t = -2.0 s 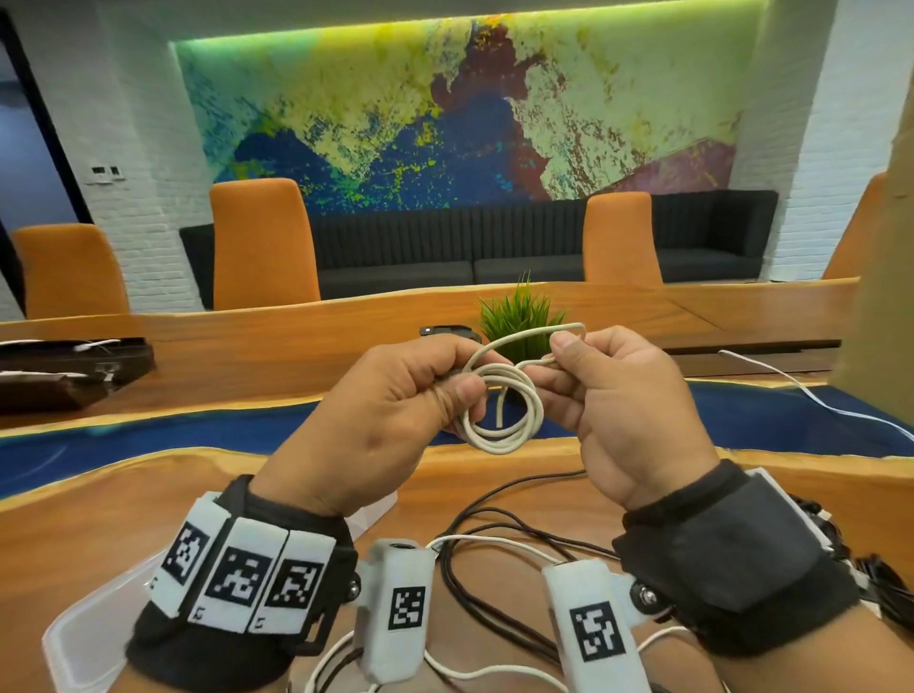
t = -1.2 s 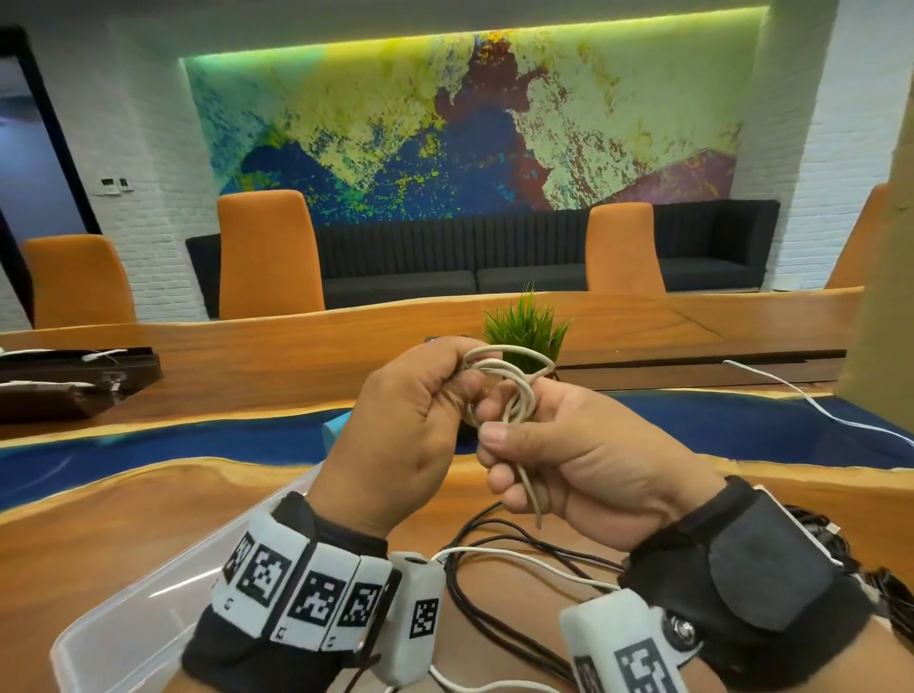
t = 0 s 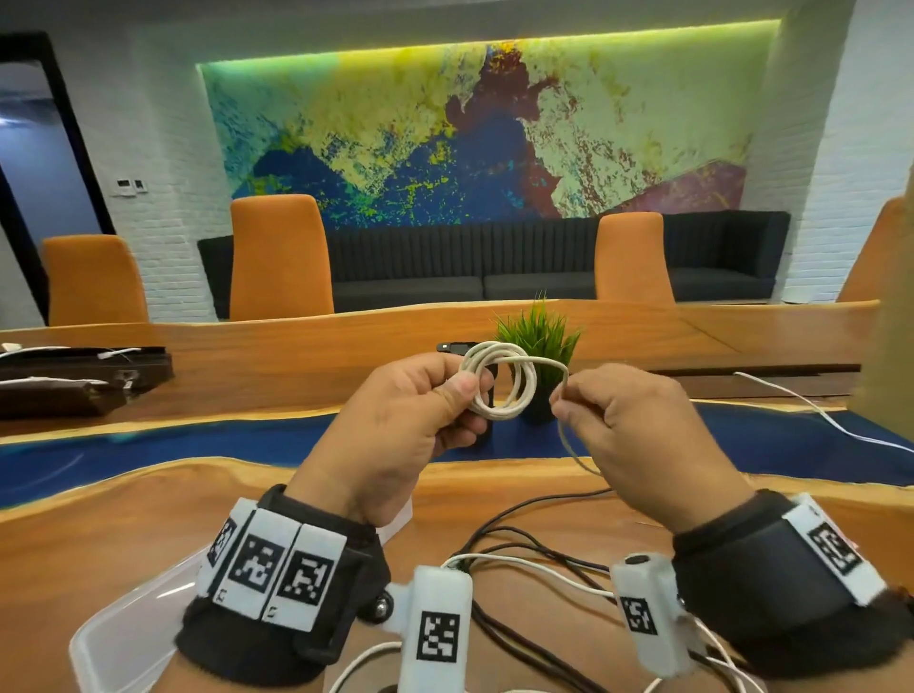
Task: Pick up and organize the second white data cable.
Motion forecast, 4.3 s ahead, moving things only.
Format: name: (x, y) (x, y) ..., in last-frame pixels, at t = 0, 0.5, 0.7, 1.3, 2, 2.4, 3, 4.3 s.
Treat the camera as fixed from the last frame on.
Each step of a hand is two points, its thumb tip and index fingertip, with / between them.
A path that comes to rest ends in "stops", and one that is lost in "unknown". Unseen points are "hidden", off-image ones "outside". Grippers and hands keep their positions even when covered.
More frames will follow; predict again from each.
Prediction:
off-white coiled USB cable: (501, 380) (530, 403) (526, 394) (512, 372) (517, 400) (513, 395) (522, 391) (538, 428)
left hand: (467, 378)/(495, 388) (506, 398)/(524, 416) (498, 393)/(521, 404) (490, 365)/(506, 375) (495, 369)/(524, 396) (499, 370)/(519, 386) (508, 378)/(524, 375) (537, 421)/(560, 415)
right hand: (559, 403)/(553, 414) (593, 351)/(572, 358) (558, 370)/(518, 373) (511, 403)/(493, 389) (509, 434)/(513, 443) (530, 407)/(548, 432) (530, 390)/(537, 334) (563, 426)/(556, 369)

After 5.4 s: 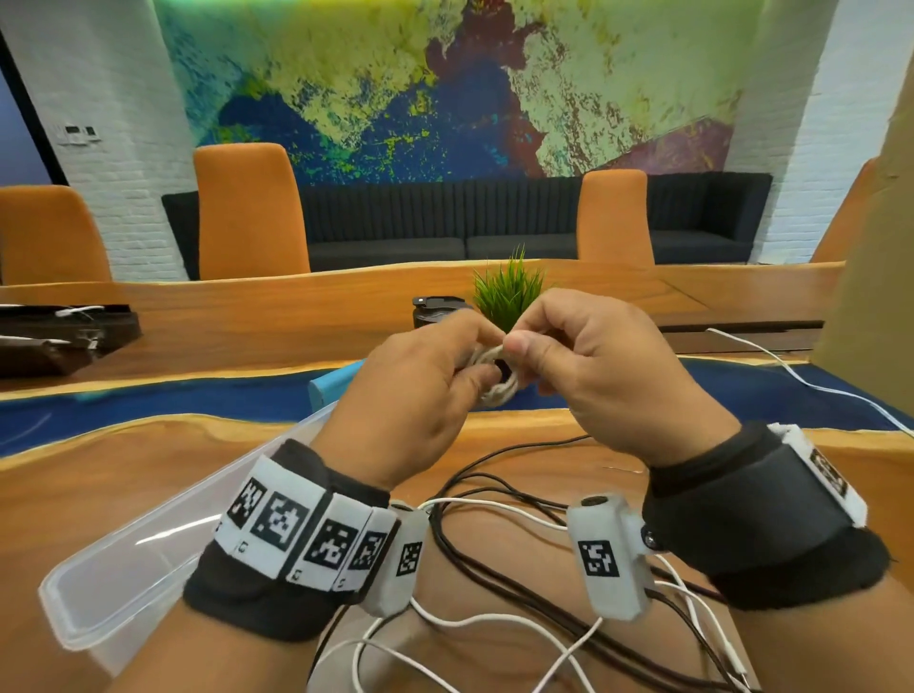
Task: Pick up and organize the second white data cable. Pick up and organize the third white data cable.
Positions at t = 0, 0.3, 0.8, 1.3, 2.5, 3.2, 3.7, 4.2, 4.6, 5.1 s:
off-white coiled USB cable: hidden hidden (575, 335) (416, 338) (400, 356) (535, 337) (547, 339) (689, 384) (790, 545) hidden
left hand: (496, 365)/(505, 342) (515, 365)/(510, 340) (493, 335)/(516, 328) (469, 319)/(488, 329) (475, 323)/(497, 359) (515, 364)/(526, 348) (517, 364)/(520, 347) (471, 341)/(475, 303) (485, 344)/(491, 325) (422, 312)/(430, 302)
right hand: (509, 337)/(511, 351) (530, 323)/(521, 342) (514, 361)/(490, 361) (479, 367)/(473, 362) (493, 357)/(477, 326) (522, 330)/(518, 344) (528, 324)/(510, 342) (688, 329)/(682, 337) (769, 473)/(765, 483) (516, 492)/(506, 485)

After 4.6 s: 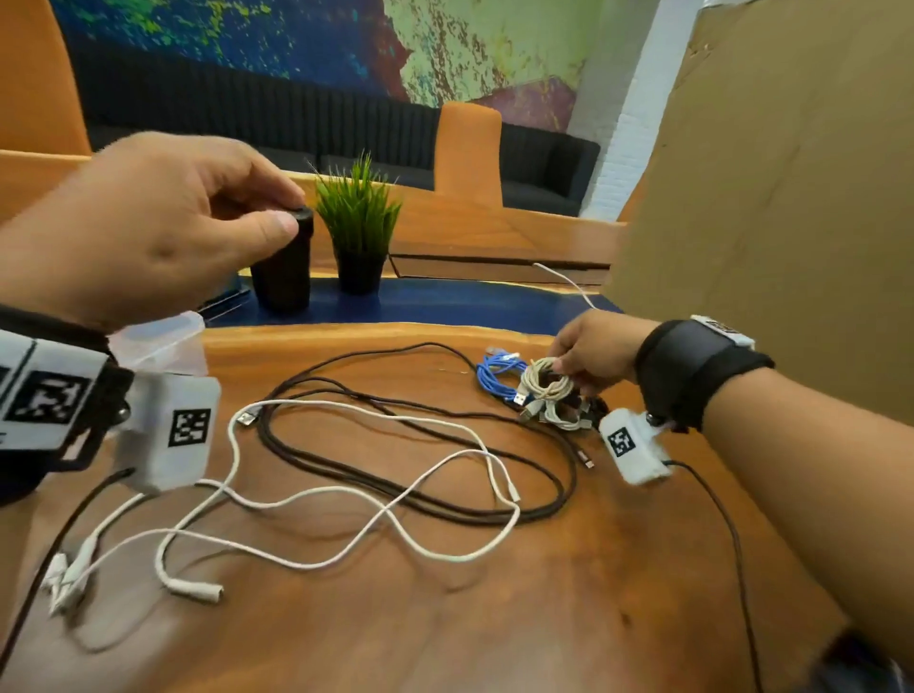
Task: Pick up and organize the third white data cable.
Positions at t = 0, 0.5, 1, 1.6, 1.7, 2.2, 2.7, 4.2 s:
off-white coiled USB cable: (547, 390) hidden hidden (368, 407) (368, 407) (368, 407) (368, 407) hidden
white data cable: (414, 420) (414, 420) (327, 405) (355, 320) (325, 249) outside (368, 320) (268, 144)
left hand: (301, 213)/(311, 197) (224, 168)/(237, 162) (201, 158)/(216, 157) (212, 164)/(221, 163) (234, 192)/(226, 176) (142, 154)/(184, 168) (237, 216)/(248, 210) (172, 73)/(234, 73)
right hand: (554, 363)/(551, 372) (344, 382)/(336, 379) (325, 401)/(321, 393) (316, 290)/(326, 301) (318, 223)/(324, 236) outside (357, 220)/(350, 218) (293, 183)/(256, 175)

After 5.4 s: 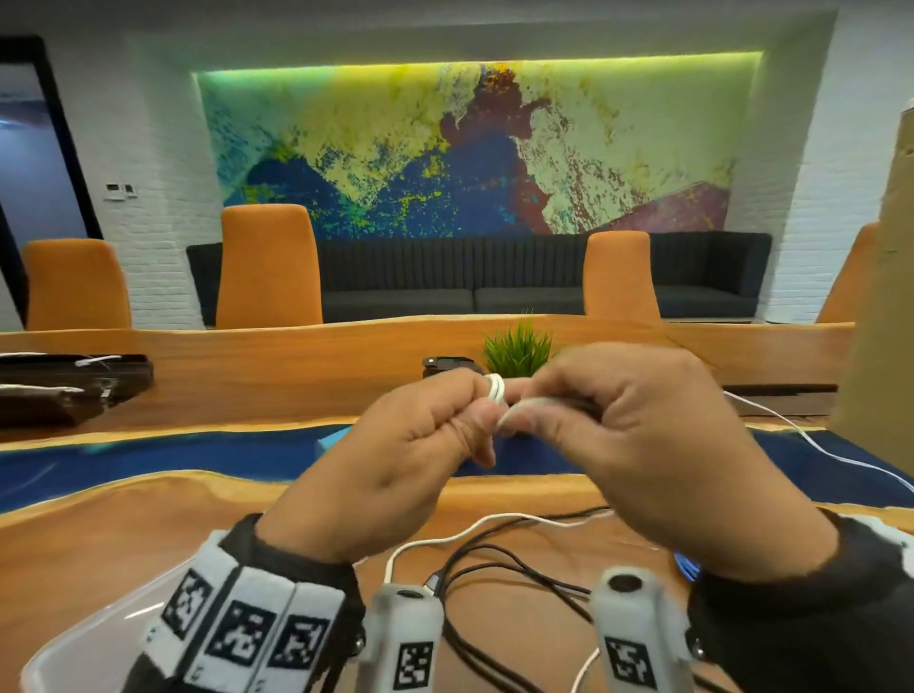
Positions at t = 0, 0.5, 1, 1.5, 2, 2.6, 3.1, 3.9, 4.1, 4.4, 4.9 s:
white data cable: (497, 394) (483, 392) (463, 365) (473, 377) (494, 427) (516, 430) (522, 427) (484, 394) (489, 392) (492, 394) (436, 376)
left hand: (494, 403)/(506, 442) (480, 395)/(502, 417) (457, 365)/(502, 389) (453, 358)/(497, 388) (493, 436)/(516, 468) (481, 378)/(492, 396) (510, 417)/(518, 403) (449, 386)/(465, 376) (452, 384)/(471, 374) (471, 380)/(484, 372) (409, 368)/(414, 356)
right hand: (516, 408)/(511, 420) (477, 466)/(494, 489) (489, 444)/(491, 474) (529, 380)/(508, 400) (518, 395)/(513, 409) (513, 382)/(491, 388) (530, 375)/(505, 384) (574, 366)/(553, 360) (559, 371)/(528, 362) (520, 385)/(472, 409) (574, 387)/(560, 387)

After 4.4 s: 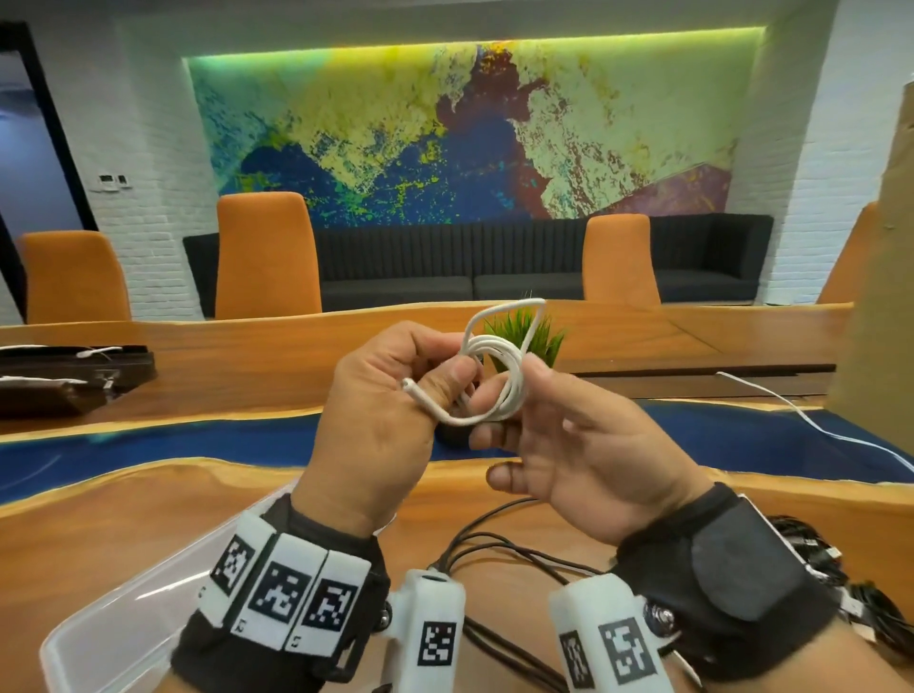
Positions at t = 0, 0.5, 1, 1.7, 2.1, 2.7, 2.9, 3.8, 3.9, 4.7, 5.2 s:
white data cable: (490, 373) (434, 357) (459, 394) (487, 376) (484, 376) (410, 362) (446, 372) (485, 378) (483, 378) (471, 384) (512, 417)
left hand: (469, 360)/(482, 352) (408, 350)/(412, 337) (440, 388)/(445, 391) (462, 378)/(482, 385) (461, 363)/(480, 368) (383, 341)/(414, 339) (429, 344)/(458, 354) (466, 364)/(468, 335) (466, 366)/(473, 336) (441, 359)/(457, 341) (493, 395)/(506, 374)
right hand: (518, 363)/(470, 388) (572, 366)/(558, 367) (634, 303)/(625, 296) (547, 363)/(537, 353) (503, 410)/(475, 392) (479, 468)/(472, 470) (480, 451)/(480, 459) (494, 391)/(477, 391) (498, 387)/(480, 370) (463, 434)/(469, 349) (525, 383)/(512, 382)

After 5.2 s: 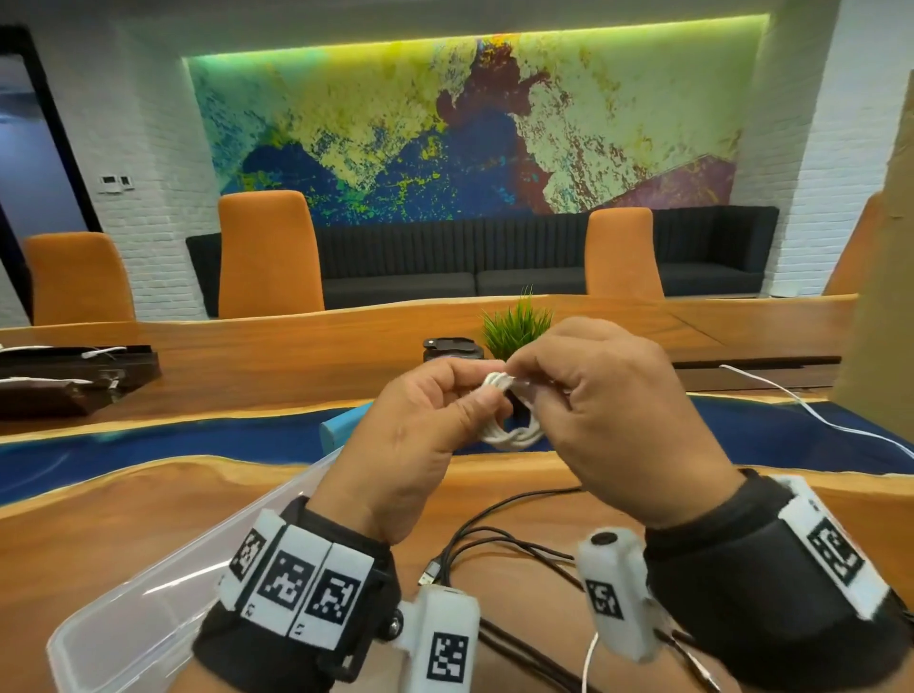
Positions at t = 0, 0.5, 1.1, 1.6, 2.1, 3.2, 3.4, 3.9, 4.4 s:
white data cable: (510, 412) (507, 429) (480, 411) (488, 413) (496, 425) (481, 394) (479, 389) (500, 395) (490, 388)
left hand: (491, 390)/(504, 369) (493, 398)/(521, 387) (472, 395)/(497, 363) (475, 390)/(504, 369) (506, 403)/(516, 385) (466, 363)/(475, 374) (462, 355)/(473, 362) (475, 362)/(499, 359) (460, 361)/(478, 344)
right hand: (522, 378)/(510, 376) (518, 386)/(522, 378) (505, 403)/(508, 403) (515, 400)/(517, 400) (519, 393)/(517, 402) (525, 372)/(522, 367) (511, 372)/(505, 364) (529, 389)/(519, 348) (525, 371)/(504, 342)

